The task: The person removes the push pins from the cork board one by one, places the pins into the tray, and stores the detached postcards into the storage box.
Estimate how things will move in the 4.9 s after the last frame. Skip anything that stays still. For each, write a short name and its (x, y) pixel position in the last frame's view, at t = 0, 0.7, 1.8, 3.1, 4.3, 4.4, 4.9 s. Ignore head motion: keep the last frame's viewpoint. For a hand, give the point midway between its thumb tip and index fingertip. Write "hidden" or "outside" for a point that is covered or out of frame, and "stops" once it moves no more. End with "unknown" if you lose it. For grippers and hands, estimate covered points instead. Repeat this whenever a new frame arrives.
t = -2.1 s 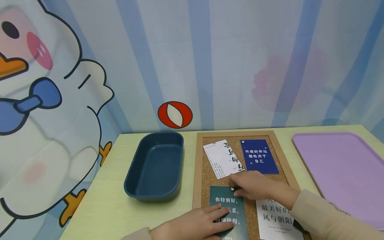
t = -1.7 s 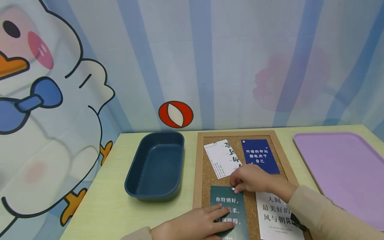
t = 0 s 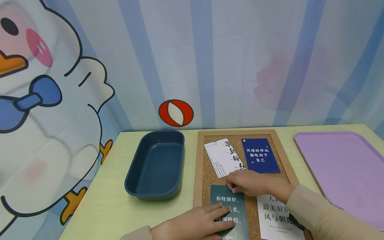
silver push pin: (232, 187) (230, 184) (240, 173) (263, 157) (290, 152) (292, 152) (302, 151)
right hand: (228, 185) (227, 182) (236, 171) (256, 157) (281, 152) (283, 151) (292, 150)

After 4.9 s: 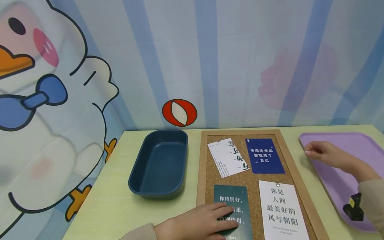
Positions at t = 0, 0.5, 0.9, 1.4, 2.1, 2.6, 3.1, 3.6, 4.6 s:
silver push pin: (308, 152) (315, 158) (316, 161) (316, 163) (315, 162) hidden hidden hidden (315, 161)
left hand: (230, 223) (230, 223) (230, 223) (230, 223) (229, 222) (229, 222) (228, 219) (222, 207) (194, 176)
right hand: (297, 151) (303, 156) (305, 159) (305, 162) (305, 161) (304, 158) (299, 157) (287, 160) (257, 174)

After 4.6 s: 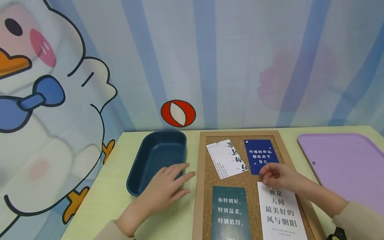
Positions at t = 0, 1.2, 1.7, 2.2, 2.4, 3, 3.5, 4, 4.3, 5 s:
left hand: (193, 177) (145, 162) (137, 165) stops
right hand: (256, 175) (244, 187) (241, 189) (238, 190) (236, 190) (234, 191) (236, 193) (234, 194) (233, 194) (235, 190)

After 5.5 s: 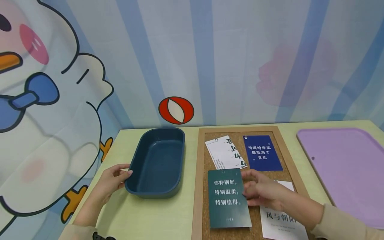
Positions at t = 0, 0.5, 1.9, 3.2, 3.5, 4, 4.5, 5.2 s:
dark green postcard: (229, 197) (229, 185) (218, 167) (203, 160) (198, 161) (189, 159) (182, 159) (167, 158)
right hand: (237, 179) (239, 169) (229, 152) (214, 147) (211, 147) (203, 147) (196, 146) (182, 145)

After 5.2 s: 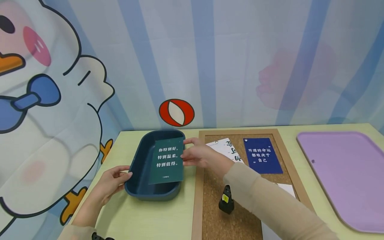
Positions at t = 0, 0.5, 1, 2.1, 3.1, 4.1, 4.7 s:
dark green postcard: (167, 160) (155, 163) (153, 165) (153, 170) (157, 174) stops
right hand: (182, 147) (171, 149) (167, 150) (165, 154) (163, 160) (192, 166) (205, 164)

